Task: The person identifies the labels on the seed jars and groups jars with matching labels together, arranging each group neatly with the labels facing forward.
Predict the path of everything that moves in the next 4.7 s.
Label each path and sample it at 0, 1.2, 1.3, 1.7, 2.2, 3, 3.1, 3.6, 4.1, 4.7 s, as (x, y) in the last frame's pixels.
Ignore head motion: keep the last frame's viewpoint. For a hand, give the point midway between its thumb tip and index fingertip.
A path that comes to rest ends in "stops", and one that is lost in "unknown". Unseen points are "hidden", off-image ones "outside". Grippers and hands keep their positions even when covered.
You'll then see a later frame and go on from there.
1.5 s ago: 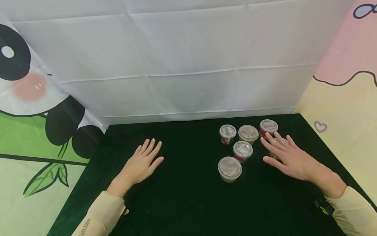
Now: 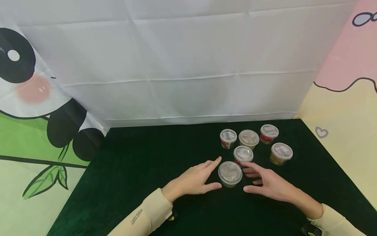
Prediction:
clear seed jar with yellow label: (230, 174) (230, 173) (230, 174) (227, 169) (215, 149) (209, 134) (209, 135) (208, 139) stops
left hand: (216, 170) (219, 171) (219, 170) (216, 165) (204, 144) (195, 131) (196, 131) (197, 138) stops
right hand: (237, 174) (230, 171) (230, 171) (228, 166) (217, 145) (210, 133) (211, 131) (210, 135) stops

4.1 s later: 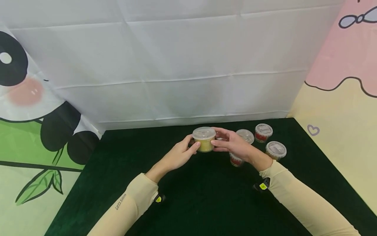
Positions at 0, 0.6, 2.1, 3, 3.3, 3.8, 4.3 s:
left hand: (194, 138) (193, 138) (191, 137) (190, 140) (189, 140) (189, 141) (185, 142)

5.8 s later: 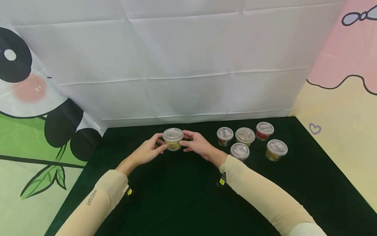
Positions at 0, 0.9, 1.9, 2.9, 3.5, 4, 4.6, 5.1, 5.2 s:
clear seed jar with yellow label: (173, 139) (159, 139) stops
left hand: (161, 140) (149, 142) (147, 141) (146, 142) (151, 138) (169, 138) (209, 145) (222, 149) (222, 148)
right hand: (176, 136) (162, 137) (161, 139) (162, 139) (166, 138) (184, 133) (223, 135) (240, 143) (240, 144)

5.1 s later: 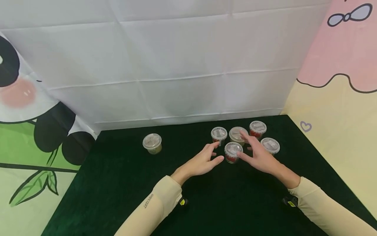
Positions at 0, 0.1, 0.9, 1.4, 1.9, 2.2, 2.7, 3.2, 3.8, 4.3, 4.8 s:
clear seed jar with red label: (233, 153) (233, 153) (233, 153) (233, 152) (232, 152) (232, 151) (227, 149) (220, 147) (211, 146) (207, 144) (205, 146)
left hand: (216, 149) (216, 148) (221, 153) (221, 154) (221, 155) (220, 153) (215, 151) (206, 148) (199, 144) (194, 143) (192, 145)
right hand: (233, 142) (234, 143) (233, 150) (232, 151) (230, 150) (230, 148) (226, 144) (220, 143) (212, 138) (210, 139) (208, 140)

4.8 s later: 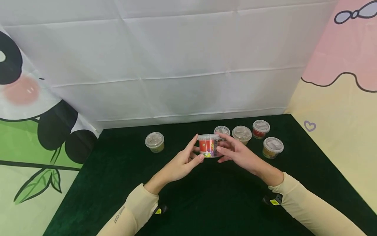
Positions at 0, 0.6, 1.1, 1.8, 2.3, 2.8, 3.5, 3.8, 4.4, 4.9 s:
right hand: (212, 140) (212, 139) (210, 140) (206, 142) (206, 142) (207, 144) (207, 144) (208, 144) (206, 143) (203, 144)

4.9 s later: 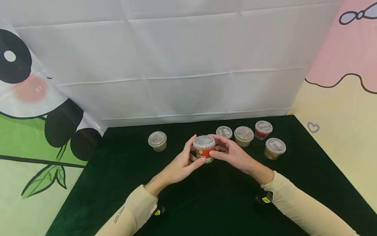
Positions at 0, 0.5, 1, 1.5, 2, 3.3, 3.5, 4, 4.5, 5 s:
clear seed jar with red label: (204, 149) (203, 149) (202, 149) (202, 148) (202, 149) (189, 155) (184, 156) (168, 163) (157, 164) (152, 168)
left hand: (195, 146) (194, 147) (193, 147) (189, 143) (190, 143) (179, 149) (174, 151) (160, 159) (149, 161) (145, 165)
right hand: (205, 144) (204, 144) (203, 144) (204, 141) (205, 141) (192, 148) (186, 149) (170, 158) (159, 161) (154, 164)

